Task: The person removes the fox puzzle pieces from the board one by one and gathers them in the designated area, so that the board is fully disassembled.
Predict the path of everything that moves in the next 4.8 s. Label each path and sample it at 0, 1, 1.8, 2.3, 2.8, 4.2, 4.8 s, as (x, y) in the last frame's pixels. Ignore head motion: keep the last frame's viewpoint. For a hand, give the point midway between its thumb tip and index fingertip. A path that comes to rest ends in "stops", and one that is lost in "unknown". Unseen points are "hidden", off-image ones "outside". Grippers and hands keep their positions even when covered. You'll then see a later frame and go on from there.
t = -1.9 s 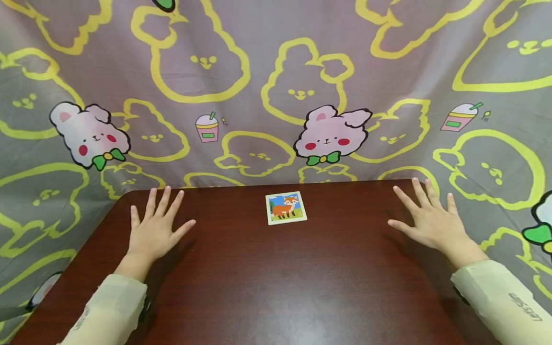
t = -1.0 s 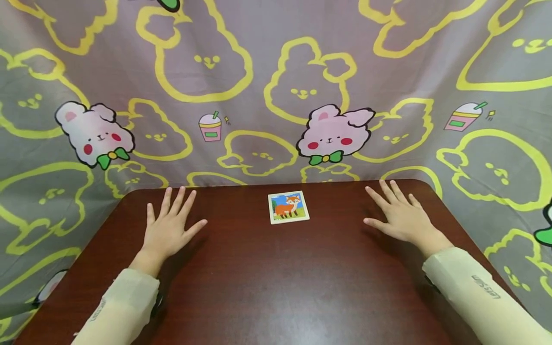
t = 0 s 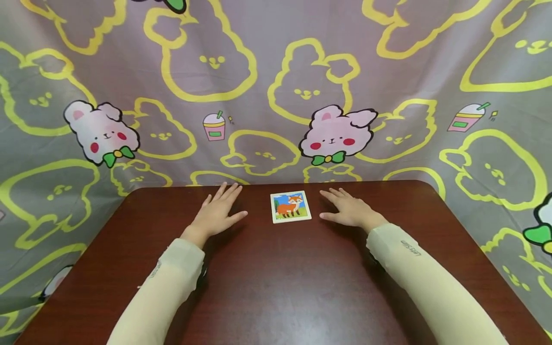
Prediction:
fox puzzle board: (291, 207) (289, 206) (290, 208) (292, 213) (296, 218) (301, 242) (303, 251)
left hand: (243, 200) (270, 205) (275, 209) (276, 215) (278, 222) (282, 248) (282, 259)
right hand: (321, 204) (304, 206) (304, 209) (306, 214) (310, 221) (317, 246) (320, 255)

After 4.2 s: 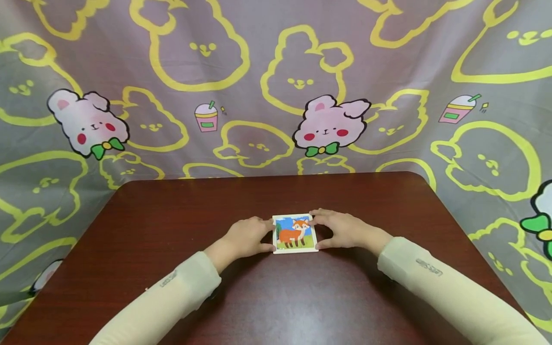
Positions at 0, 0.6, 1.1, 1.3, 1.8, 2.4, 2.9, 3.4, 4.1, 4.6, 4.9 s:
fox puzzle board: (295, 234) (297, 242) (300, 251) stops
left hand: (276, 240) (276, 251) (277, 261) (278, 260) (279, 246) stops
right hand: (311, 237) (314, 246) (318, 255) (317, 254) (295, 244) (287, 241) stops

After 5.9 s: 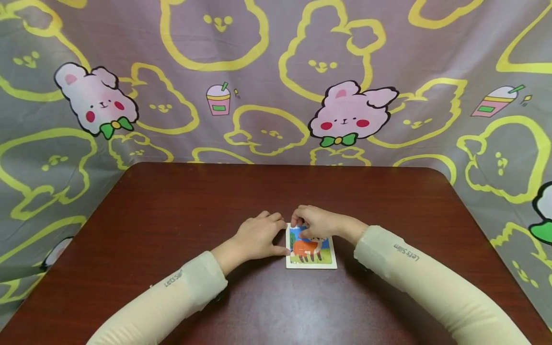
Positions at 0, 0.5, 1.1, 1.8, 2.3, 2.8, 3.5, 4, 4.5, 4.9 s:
sky and treetop puzzle piece: (297, 233) (297, 233) (298, 231) (300, 229) (312, 221) (330, 219) (343, 216) (341, 217) (341, 219) hidden
right hand: (296, 233) (296, 233) (295, 229) (298, 225) (309, 218) (328, 216) (341, 213) (341, 213) (339, 212) (316, 225)

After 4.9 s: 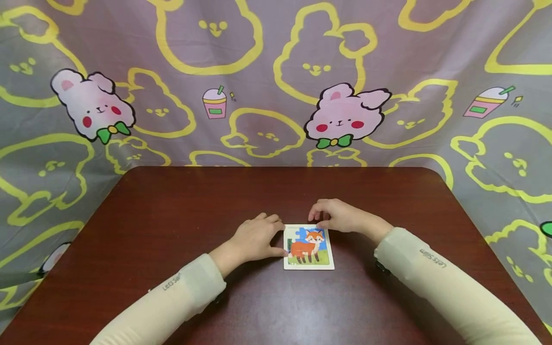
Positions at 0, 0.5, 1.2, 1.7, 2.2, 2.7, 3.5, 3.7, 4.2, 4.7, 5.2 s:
sky and fox ear puzzle piece: (307, 233) (307, 233) (307, 233) (306, 233) (306, 232) (306, 231) (305, 226) (308, 221) (323, 216) (340, 212) (351, 214)
right hand: (313, 225) (303, 236) (305, 236) (305, 237) (304, 237) (304, 235) (303, 227) (306, 223) (321, 216) (339, 211) (350, 213)

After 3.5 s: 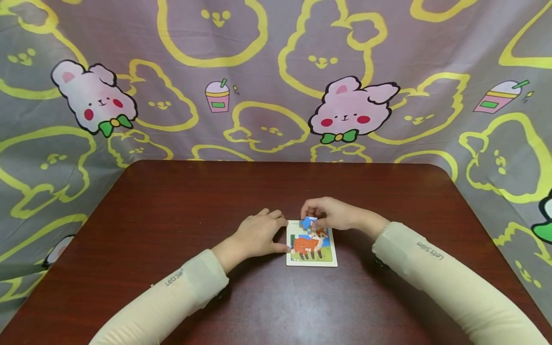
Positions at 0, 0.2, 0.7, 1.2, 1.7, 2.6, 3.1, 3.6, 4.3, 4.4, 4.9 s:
sky and fox ear puzzle piece: (309, 223) (312, 217) (327, 213) (344, 209) (355, 211) (360, 213) (359, 214) hidden hidden hidden hidden
right hand: (306, 224) (309, 219) (325, 212) (343, 208) (354, 210) (359, 211) (354, 210) (330, 221) (319, 236) stops

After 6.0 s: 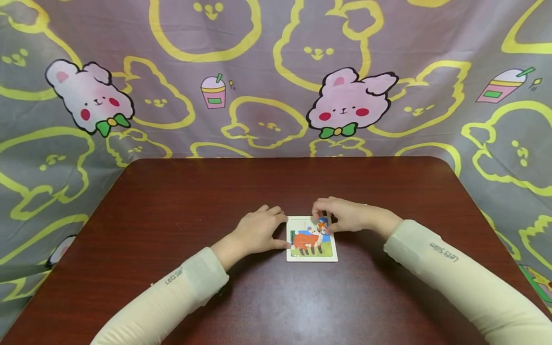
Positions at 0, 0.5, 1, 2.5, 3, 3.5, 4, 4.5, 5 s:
fox head puzzle piece: (323, 224) (321, 223) (318, 222) (351, 217) (369, 211) (381, 207) stops
right hand: (320, 228) (318, 222) (316, 220) (347, 213) (366, 208) (378, 204) stops

